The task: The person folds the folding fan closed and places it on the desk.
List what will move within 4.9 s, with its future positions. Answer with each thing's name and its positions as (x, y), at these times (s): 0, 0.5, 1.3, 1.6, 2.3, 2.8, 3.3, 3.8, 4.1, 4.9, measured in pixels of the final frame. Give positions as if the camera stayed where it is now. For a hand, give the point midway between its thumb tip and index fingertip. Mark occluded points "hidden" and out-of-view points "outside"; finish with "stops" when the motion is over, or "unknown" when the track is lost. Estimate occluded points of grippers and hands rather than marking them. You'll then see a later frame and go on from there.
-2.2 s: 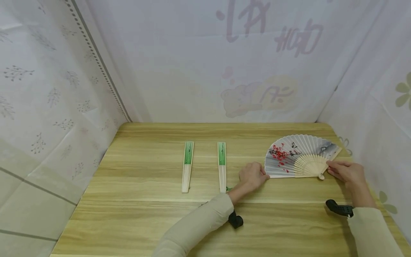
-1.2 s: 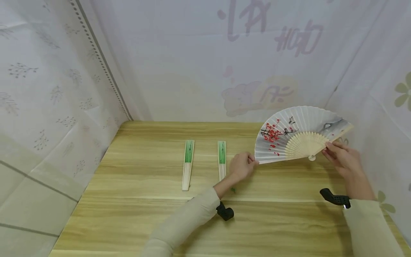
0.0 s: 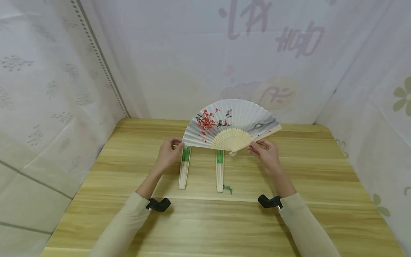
white folding fan with red blossoms: (231, 126) (224, 127) (223, 128) (222, 128) (221, 129) (221, 130) (221, 130) (221, 130) stops
left hand: (178, 144) (170, 142) (170, 136) (171, 135) (173, 132) (175, 131) (178, 127) (182, 125) (184, 124) (189, 124)
right hand: (248, 143) (239, 146) (237, 144) (236, 144) (234, 142) (233, 142) (231, 140) (230, 140) (228, 141) (227, 142)

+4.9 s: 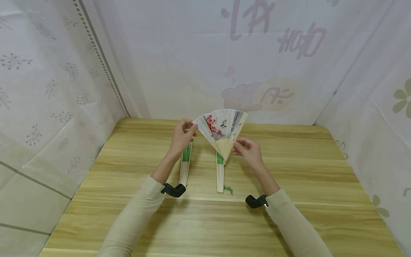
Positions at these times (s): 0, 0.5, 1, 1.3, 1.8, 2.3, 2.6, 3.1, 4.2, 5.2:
white folding fan with red blossoms: (222, 134) (222, 135) (221, 136) (220, 137) (220, 139) (220, 139) (219, 140) (219, 141) (220, 144) (220, 145)
left hand: (191, 125) (191, 124) (193, 124) (194, 124) (196, 125) (198, 125) (199, 125) (199, 126) (205, 125) (207, 131)
right hand: (229, 143) (228, 143) (226, 144) (225, 145) (223, 146) (223, 147) (222, 148) (220, 151) stops

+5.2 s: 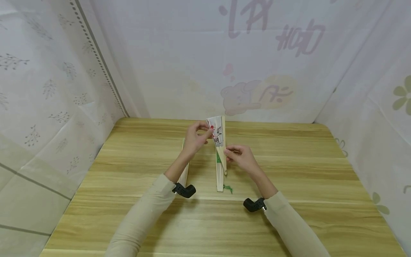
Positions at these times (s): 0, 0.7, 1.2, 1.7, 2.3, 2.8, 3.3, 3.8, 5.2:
white folding fan with red blossoms: (220, 143) (218, 144) (218, 144) (218, 143) (216, 142) (222, 143) (228, 145) (234, 147) (254, 155)
left hand: (206, 129) (208, 130) (208, 131) (208, 131) (207, 128) (214, 142) (220, 148) (227, 149) (247, 157)
right hand: (219, 151) (216, 151) (217, 152) (216, 151) (213, 149) (219, 148) (225, 150) (231, 152) (253, 158)

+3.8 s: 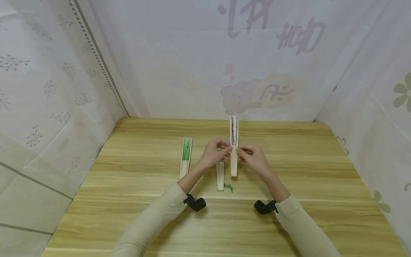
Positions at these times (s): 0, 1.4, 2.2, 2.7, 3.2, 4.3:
white folding fan with red blossoms: (234, 146) (254, 153) (259, 160) (259, 163) (259, 165) (258, 167)
left hand: (227, 148) (247, 156) (253, 163) (253, 165) (252, 168) (251, 169)
right hand: (231, 150) (254, 156) (259, 162) (258, 165) (258, 168) (257, 170)

